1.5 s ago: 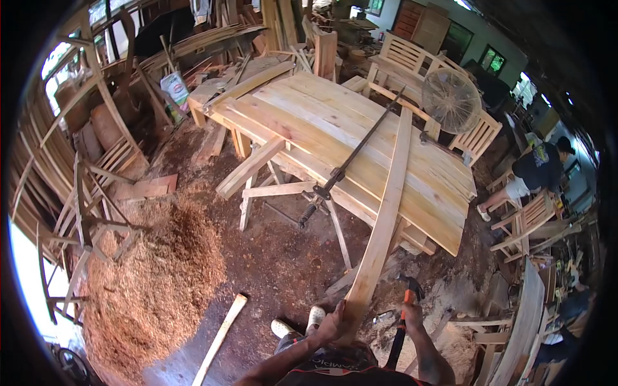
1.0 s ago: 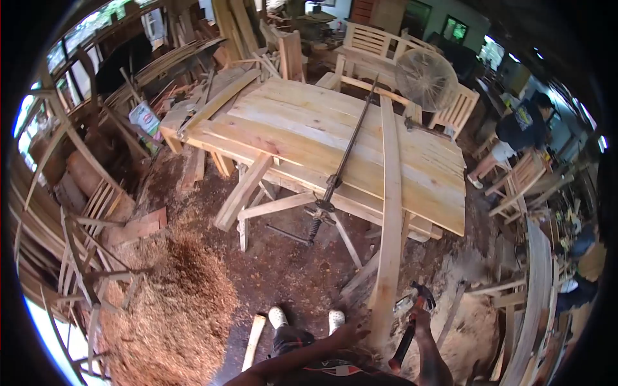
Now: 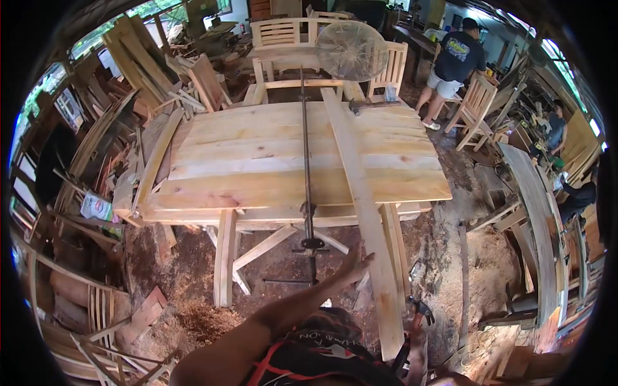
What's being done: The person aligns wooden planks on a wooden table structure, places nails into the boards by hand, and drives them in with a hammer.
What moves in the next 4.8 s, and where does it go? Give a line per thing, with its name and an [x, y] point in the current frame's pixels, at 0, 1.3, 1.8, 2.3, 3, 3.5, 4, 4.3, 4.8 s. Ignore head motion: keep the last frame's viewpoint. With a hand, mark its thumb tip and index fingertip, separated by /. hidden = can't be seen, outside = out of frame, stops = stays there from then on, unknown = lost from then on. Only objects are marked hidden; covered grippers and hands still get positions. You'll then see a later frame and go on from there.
claw hammer with orange and black handle: [413, 330] [196, 259] [250, 292] [265, 287] [234, 285] [239, 274] [238, 263] [238, 228] [224, 199]
left hand: [372, 255]/[366, 243] [195, 254]/[198, 254] [188, 211]/[193, 208] [204, 177]/[206, 174] [217, 180]/[217, 177] [216, 181]/[217, 179] [222, 172]/[222, 170] stops
right hand: [406, 325]/[405, 329] [189, 260]/[192, 257] [242, 291]/[245, 298] [258, 289]/[260, 294] [227, 288]/[231, 294] [232, 275]/[235, 281] [230, 268]/[234, 272] [230, 233]/[235, 234] [219, 203]/[225, 199]

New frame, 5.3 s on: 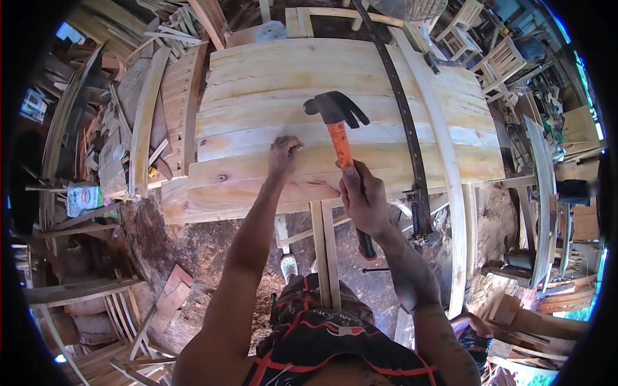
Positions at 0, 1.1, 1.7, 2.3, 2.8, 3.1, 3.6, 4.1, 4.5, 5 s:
claw hammer with orange and black handle: [348, 166] [329, 177] [331, 167] [348, 149] [351, 164] [325, 161] [339, 213] [382, 346] [368, 342] [386, 330]
left hand: [298, 146]/[299, 143] [277, 150]/[272, 129] [277, 150]/[278, 132] [277, 146]/[279, 129] [277, 147]/[278, 131] [277, 149]/[279, 131] [279, 140]/[277, 127] [280, 156]/[285, 155] [278, 160]/[282, 155] [294, 235]/[297, 232]
right hand: [346, 169]/[339, 168] [330, 175]/[328, 180] [329, 176]/[331, 185] [353, 156]/[337, 175] [338, 173]/[332, 178] [323, 164]/[326, 176] [338, 218]/[340, 229] [379, 343]/[368, 350] [368, 339]/[357, 349] [383, 329]/[376, 336]

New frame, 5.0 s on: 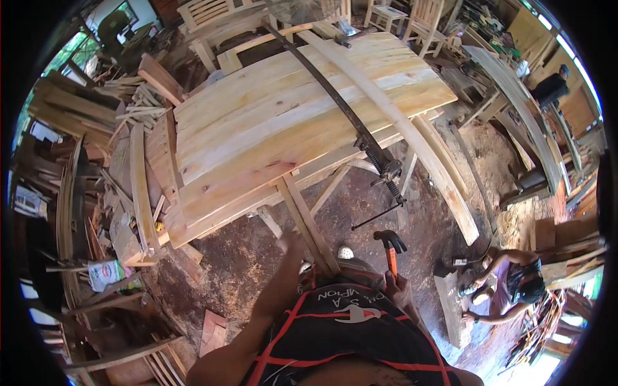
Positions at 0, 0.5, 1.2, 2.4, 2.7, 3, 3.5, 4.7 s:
claw hammer with orange and black handle: [393, 273] [398, 239] [396, 239] [388, 243] [402, 246] [415, 251] [405, 257] [402, 248]
left hand: [282, 224]/[284, 221] [292, 227]/[291, 224] [273, 207]/[268, 201] [288, 224]/[295, 220] [289, 231]/[295, 225] [288, 222]/[296, 219] [314, 220]/[315, 224] [314, 224]/[310, 222]
right hand: [388, 272]/[388, 284] [392, 243]/[398, 254] [392, 243]/[394, 250] [385, 248]/[385, 250] [398, 251]/[395, 251] [409, 256]/[406, 258] [399, 265]/[405, 265] [396, 254]/[406, 254]

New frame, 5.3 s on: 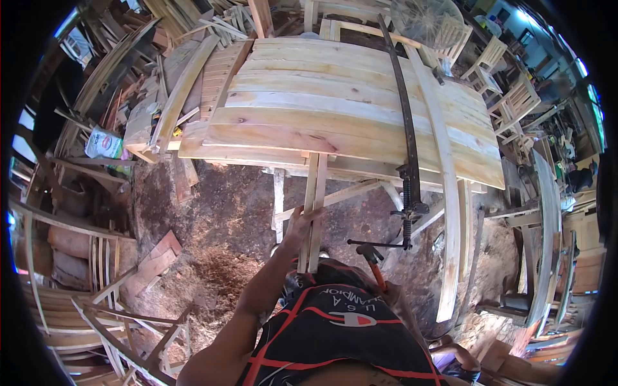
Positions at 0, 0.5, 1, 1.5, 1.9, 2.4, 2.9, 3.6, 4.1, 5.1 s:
claw hammer with orange and black handle: [381, 284] [380, 281] [370, 285] [323, 302] [275, 308] [272, 252] [240, 240] [267, 288] [252, 286] [239, 271]
left hand: [321, 211]/[319, 210] [321, 211]/[316, 207] [322, 209]/[319, 211] [304, 219]/[303, 219] [218, 169]/[217, 151] [221, 142]/[239, 121] [238, 165]/[250, 151] [342, 216]/[341, 214] [313, 232]/[323, 220] [323, 225]/[321, 219]
right hand: [374, 287]/[382, 293] [372, 287]/[379, 291] [364, 286]/[368, 295] [316, 302]/[309, 311] [271, 308]/[265, 313] [269, 258]/[276, 259] [233, 234]/[237, 247] [263, 281]/[263, 288] [251, 279]/[247, 288] [236, 265]/[231, 272]

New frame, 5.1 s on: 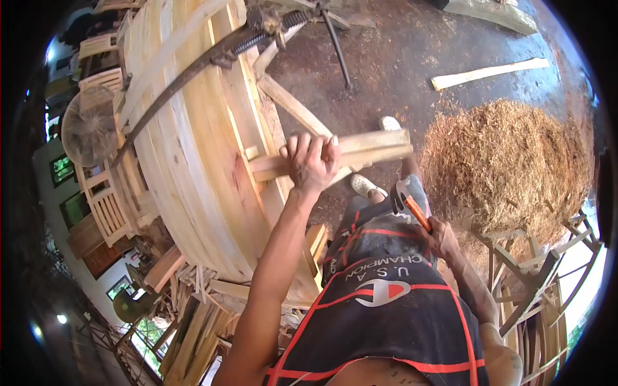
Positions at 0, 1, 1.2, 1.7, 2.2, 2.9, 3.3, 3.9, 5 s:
claw hammer with orange and black handle: [425, 223] [412, 260] [401, 256] [326, 268] [309, 242] [331, 257] [320, 253] [327, 242] [307, 219]
left hand: [332, 141]/[326, 145] [289, 233]/[266, 221] [298, 270]/[272, 261] [271, 289]/[277, 285] [272, 280]/[271, 276] [275, 281]/[278, 283] [275, 283]/[278, 284] stops
right hand: [418, 229]/[428, 231] [408, 267]/[417, 265] [396, 265]/[405, 259] [329, 273]/[330, 266] [311, 248]/[291, 242] [332, 257]/[329, 249] [325, 250]/[327, 241] [330, 255]/[326, 244] [303, 234]/[315, 219]

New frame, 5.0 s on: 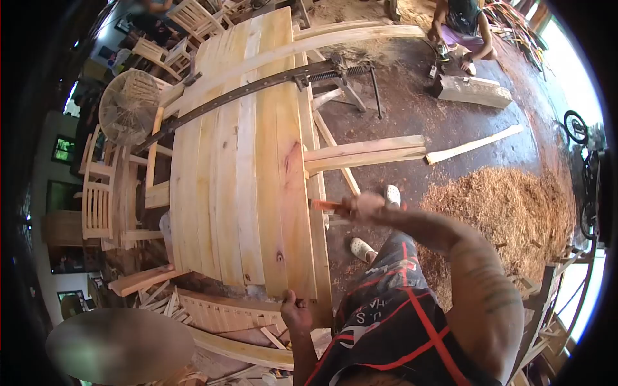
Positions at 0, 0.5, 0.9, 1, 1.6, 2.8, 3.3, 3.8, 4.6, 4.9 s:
claw hammer with orange and black handle: [344, 207] [380, 238] [401, 242] [404, 241] [440, 205] [432, 155] [436, 156] [433, 137] [410, 147] [411, 143]
left hand: [288, 289]/[289, 289] [290, 288]/[293, 293] [277, 198]/[272, 207] [273, 175]/[268, 183] [277, 159]/[272, 164] [307, 207]/[295, 176] [308, 207]/[293, 178] [310, 203]/[292, 179] [317, 196]/[288, 178] [312, 199]/[288, 181]
right hand: [340, 219]/[348, 211] [372, 242]/[377, 238] [398, 246]/[404, 246] [401, 244]/[406, 245] [436, 207]/[441, 212] [417, 150]/[421, 153] [424, 152]/[426, 155] [420, 151]/[424, 129] [411, 148]/[405, 141] [412, 145]/[404, 137]

